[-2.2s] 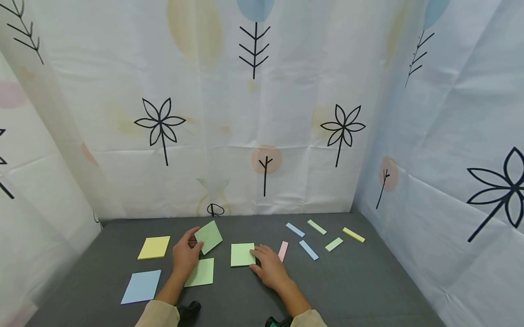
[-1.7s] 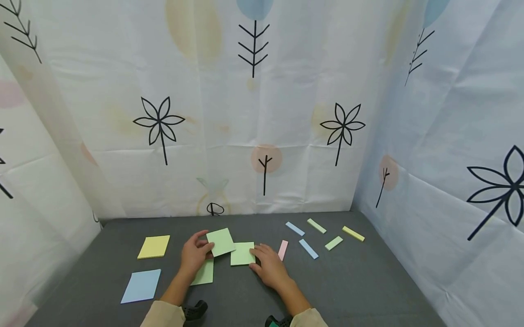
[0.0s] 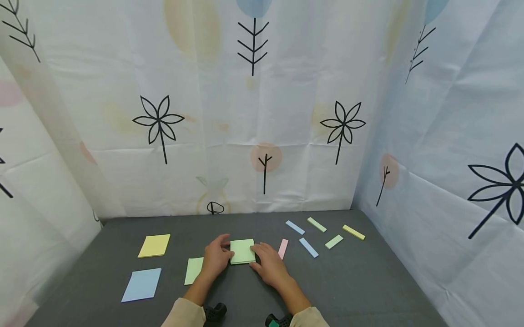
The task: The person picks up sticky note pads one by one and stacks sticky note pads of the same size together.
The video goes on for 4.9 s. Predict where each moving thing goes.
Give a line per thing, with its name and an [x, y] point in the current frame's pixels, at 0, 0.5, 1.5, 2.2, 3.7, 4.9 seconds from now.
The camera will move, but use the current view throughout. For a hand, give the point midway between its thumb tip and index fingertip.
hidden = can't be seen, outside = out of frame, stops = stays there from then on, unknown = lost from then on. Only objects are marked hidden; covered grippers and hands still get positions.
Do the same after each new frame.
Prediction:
green square sticky note pad: [196, 270] [196, 270] [196, 270] [204, 269] [204, 251] [204, 250]
left hand: [229, 246] [229, 246] [229, 246] [216, 262] [204, 259] [192, 257]

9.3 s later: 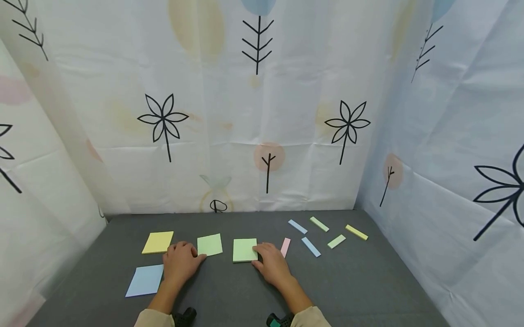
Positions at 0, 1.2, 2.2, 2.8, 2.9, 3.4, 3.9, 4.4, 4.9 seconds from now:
green square sticky note pad: [210, 244] [212, 244] [211, 245] [209, 243] [209, 243] [216, 241] [227, 247] [235, 248] [242, 249]
left hand: [197, 260] [207, 253] [201, 249] [197, 249] [196, 248] [202, 240] [212, 242] [222, 242] [229, 245]

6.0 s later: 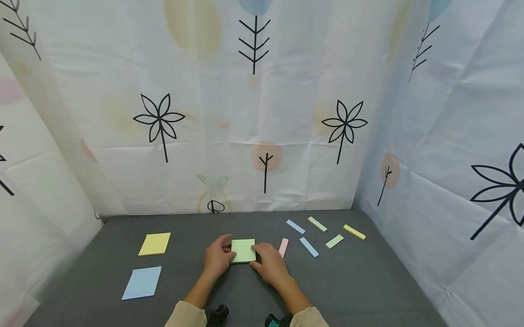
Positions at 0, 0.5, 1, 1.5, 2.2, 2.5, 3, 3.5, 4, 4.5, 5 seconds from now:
yellow square sticky note pad: [155, 243] [155, 243] [155, 243] [155, 243] [156, 244] [163, 244] [180, 246] [189, 248] [189, 249] [191, 249] [194, 249]
left hand: [231, 246] [226, 244] [204, 239] [186, 243] [167, 248] [170, 249] [183, 252] [192, 254] stops

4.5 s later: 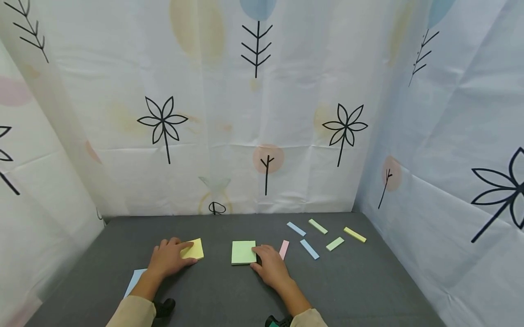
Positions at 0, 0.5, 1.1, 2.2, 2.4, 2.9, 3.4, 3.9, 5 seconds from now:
yellow square sticky note pad: [192, 250] [195, 249] [201, 247] stops
left hand: [192, 254] [192, 256] [193, 259] [198, 256] [198, 255] [198, 255] [200, 254] [202, 255] [202, 251]

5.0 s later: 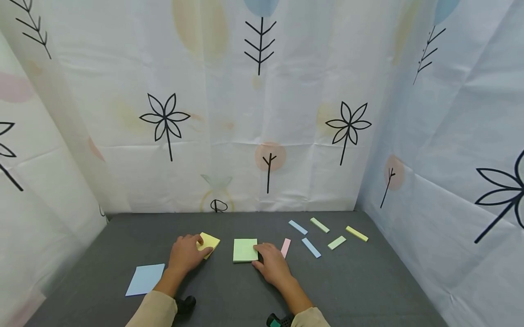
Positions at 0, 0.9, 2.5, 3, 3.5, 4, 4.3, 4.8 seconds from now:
yellow square sticky note pad: [206, 244] [212, 244] [212, 243] [212, 242] [211, 243] [211, 240] [212, 240] [218, 241]

